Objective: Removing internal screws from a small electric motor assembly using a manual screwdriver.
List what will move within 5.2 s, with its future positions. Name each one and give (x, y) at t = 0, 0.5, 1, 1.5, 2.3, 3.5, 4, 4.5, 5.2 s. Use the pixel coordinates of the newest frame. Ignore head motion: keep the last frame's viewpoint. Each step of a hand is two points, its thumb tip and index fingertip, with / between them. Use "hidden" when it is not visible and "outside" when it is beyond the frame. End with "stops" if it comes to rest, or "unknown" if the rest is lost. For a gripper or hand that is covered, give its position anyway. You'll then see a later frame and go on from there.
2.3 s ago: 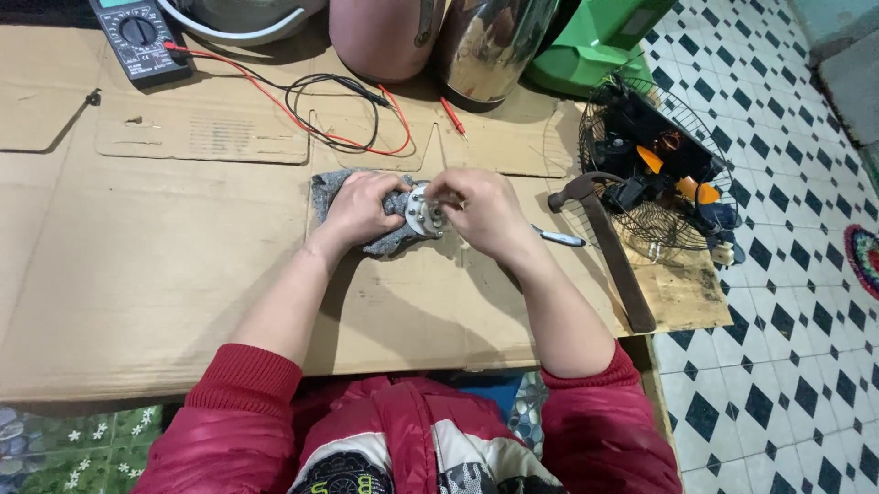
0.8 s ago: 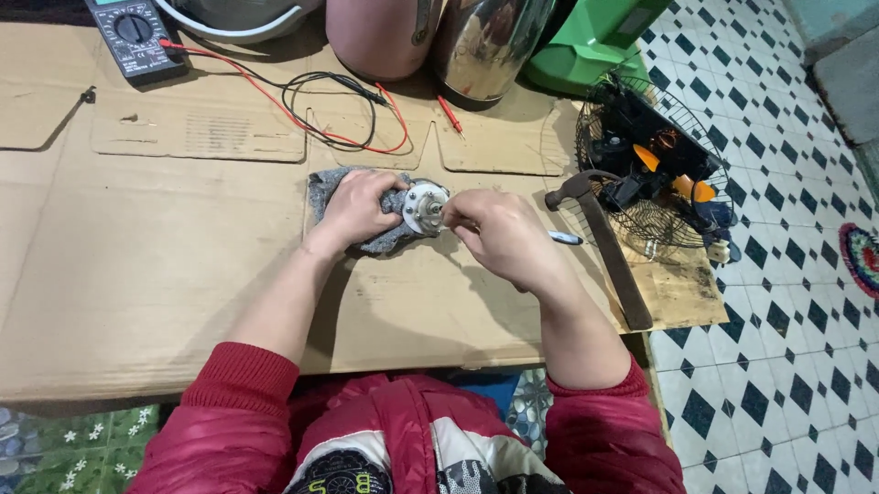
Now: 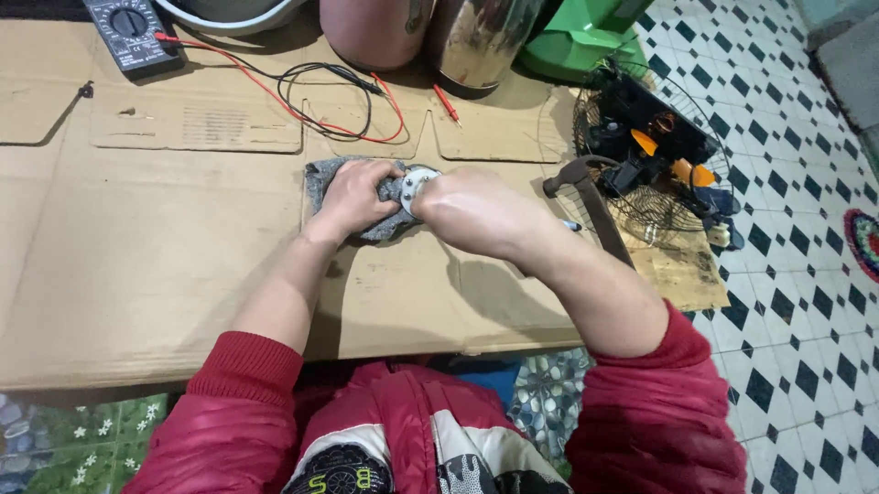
small electric motor with white end cap: (411, 192) (416, 192) (409, 200) (409, 193) (402, 200) (390, 192) (406, 197) stops
right hand: (436, 209)/(443, 221) (442, 207)/(448, 204) (425, 199)/(414, 203) (437, 175)/(429, 152) (436, 165)/(407, 170) (406, 191)/(385, 195) (437, 182)/(417, 182) (435, 175)/(417, 172) (425, 183)/(411, 196)

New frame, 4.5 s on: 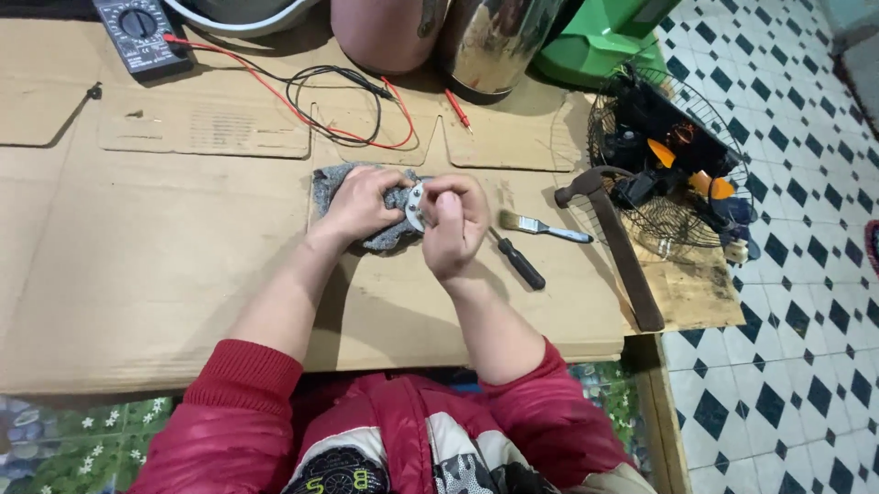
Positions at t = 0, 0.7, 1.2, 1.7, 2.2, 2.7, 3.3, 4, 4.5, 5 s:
clear-handled screwdriver: (429, 203) hidden hidden (436, 204) (474, 193) (477, 215) (473, 231) (474, 230) (474, 236) (474, 242)
right hand: (447, 188)/(429, 184) (437, 196)/(422, 209) (432, 197)/(412, 198) (442, 190)/(422, 174) (487, 167)/(482, 149) (504, 205)/(507, 193) (512, 210)/(521, 202) (516, 206)/(527, 203) (457, 232)/(455, 229) (447, 237)/(441, 230)

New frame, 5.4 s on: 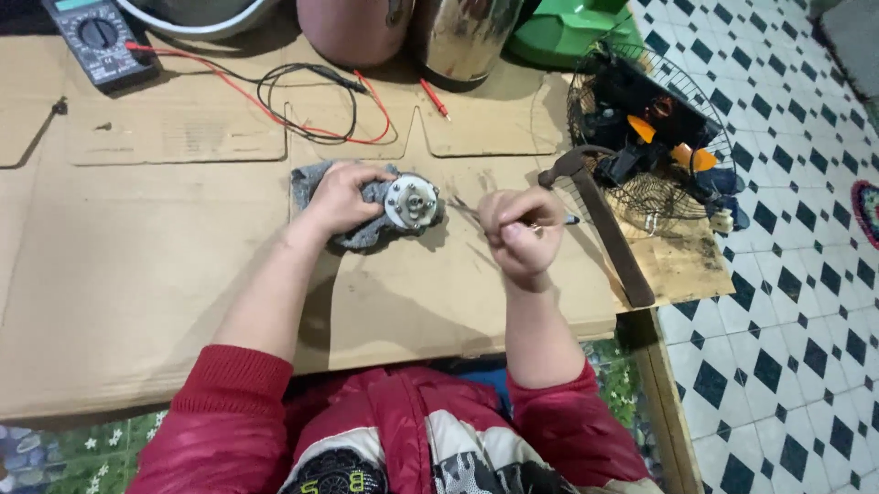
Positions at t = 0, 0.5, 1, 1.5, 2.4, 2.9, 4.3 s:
clear-handled screwdriver: (500, 224) (478, 209) (476, 204) (462, 203) hidden hidden (447, 158)
right hand: (503, 223)/(507, 217) (471, 198)/(474, 197) (480, 189)/(480, 188) (468, 199)/(466, 194) (437, 186)/(427, 194) (458, 184)/(444, 201) (461, 125)/(461, 126)

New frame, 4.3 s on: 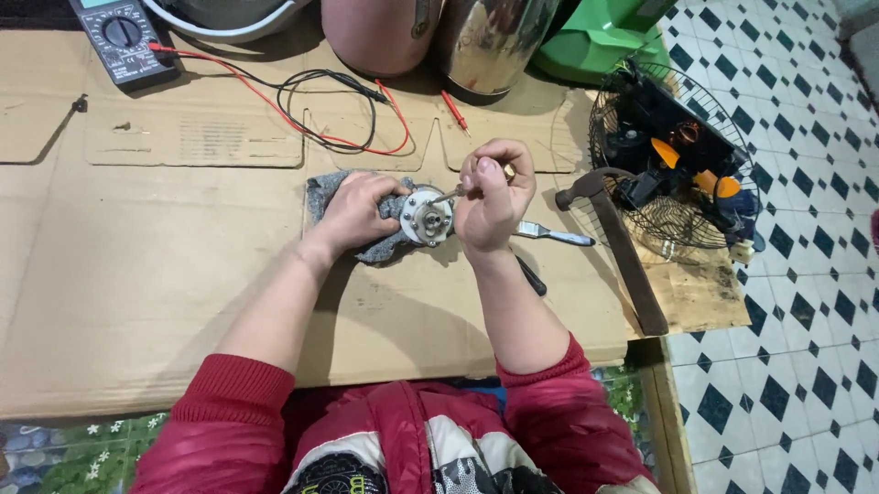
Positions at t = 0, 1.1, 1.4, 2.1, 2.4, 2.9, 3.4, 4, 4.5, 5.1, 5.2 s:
clear-handled screwdriver: (467, 188) (469, 188) (470, 192) (475, 189) (478, 194) (456, 176) (463, 172) (421, 219) (443, 211) (465, 203) (505, 210)
right hand: (483, 156)/(482, 156) (508, 139)/(486, 142) (517, 147)/(495, 151) (484, 144)/(468, 153) (515, 159)/(493, 161) (449, 145)/(445, 156) (482, 109)/(464, 120) (388, 169)/(365, 171) (473, 229)/(470, 198) (510, 166)/(489, 189) (564, 179)/(545, 197)

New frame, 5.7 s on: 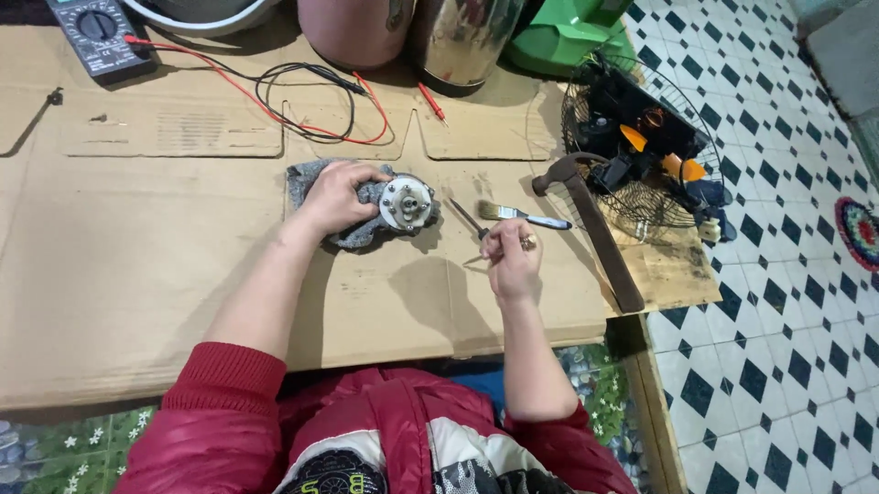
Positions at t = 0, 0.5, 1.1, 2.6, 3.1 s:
clear-handled screwdriver: (516, 243) (517, 249) (487, 233) (459, 174) (437, 164)
right hand: (510, 220)/(496, 230) (497, 233)/(493, 234) (465, 225)/(471, 216) (433, 179)/(433, 169) (423, 182)/(421, 176)

